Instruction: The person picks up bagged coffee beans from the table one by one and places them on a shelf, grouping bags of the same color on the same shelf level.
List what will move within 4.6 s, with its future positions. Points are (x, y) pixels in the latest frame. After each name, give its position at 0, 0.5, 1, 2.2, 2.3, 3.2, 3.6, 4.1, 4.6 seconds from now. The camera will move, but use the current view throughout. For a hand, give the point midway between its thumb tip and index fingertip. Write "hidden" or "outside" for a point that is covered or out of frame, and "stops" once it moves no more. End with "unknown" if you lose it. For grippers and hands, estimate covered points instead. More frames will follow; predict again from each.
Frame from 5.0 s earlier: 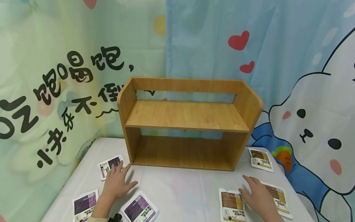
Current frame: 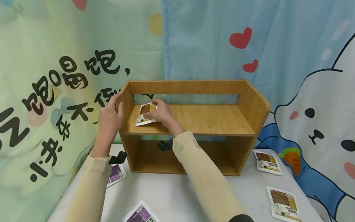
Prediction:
brown and yellow coffee bag: (284, 205) (284, 205) (284, 205) (284, 205) (284, 205) (284, 205) (283, 206) (282, 205) (269, 191)
right hand: (162, 108) (161, 111) (161, 112) (206, 148) (216, 157) (282, 188) (284, 195) (284, 193) (272, 178)

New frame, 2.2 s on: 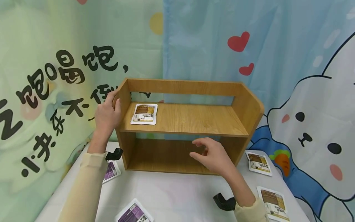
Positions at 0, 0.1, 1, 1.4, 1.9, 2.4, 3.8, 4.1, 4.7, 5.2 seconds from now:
brown and yellow coffee bag: (273, 205) (273, 205) (273, 205) (274, 205) (273, 204) (262, 191) (192, 113) (185, 106) (180, 109) (179, 112)
right hand: (202, 147) (211, 156) (273, 188) (275, 195) (274, 193) (264, 178) (201, 107) (194, 100) (189, 102) (189, 106)

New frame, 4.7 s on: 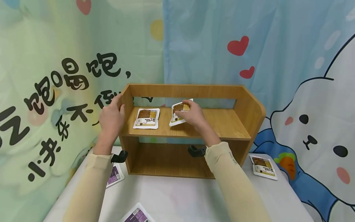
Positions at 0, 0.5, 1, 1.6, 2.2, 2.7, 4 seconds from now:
right hand: (191, 106) (190, 109) (190, 113) (189, 114) (189, 114) (190, 112) (255, 157)

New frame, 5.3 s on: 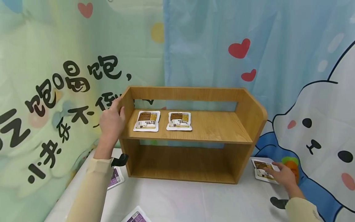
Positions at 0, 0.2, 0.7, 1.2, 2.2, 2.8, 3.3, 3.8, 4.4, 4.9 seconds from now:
brown and yellow coffee bag: (265, 170) (266, 170) (265, 170) (263, 174) (266, 194) (258, 164) (235, 126) (217, 116) (213, 120) (213, 122)

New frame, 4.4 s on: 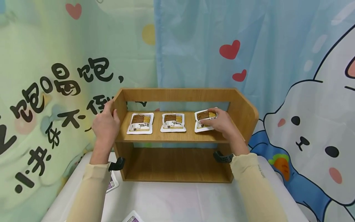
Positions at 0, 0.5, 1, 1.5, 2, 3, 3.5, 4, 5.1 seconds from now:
purple coffee bag: (133, 221) (133, 221) (133, 221) (133, 221) (133, 221) (133, 221) (133, 221) (133, 221) outside
left hand: (130, 105) (130, 105) (130, 105) (130, 105) (129, 105) (130, 105) (128, 108) (127, 143) (146, 217)
right hand: (215, 115) (215, 116) (215, 118) (216, 117) (233, 97) (254, 106) stops

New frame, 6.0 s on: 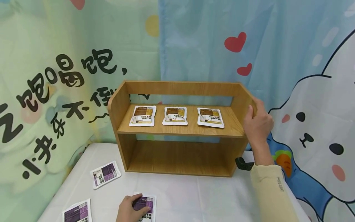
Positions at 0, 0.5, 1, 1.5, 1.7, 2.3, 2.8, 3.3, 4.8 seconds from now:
purple coffee bag: (143, 210) (143, 193) (142, 177) (147, 161) (147, 156) (148, 152) (147, 153) stops
left hand: (160, 195) (159, 182) (158, 167) (162, 153) (162, 148) (163, 145) (163, 147) (162, 147) (161, 149)

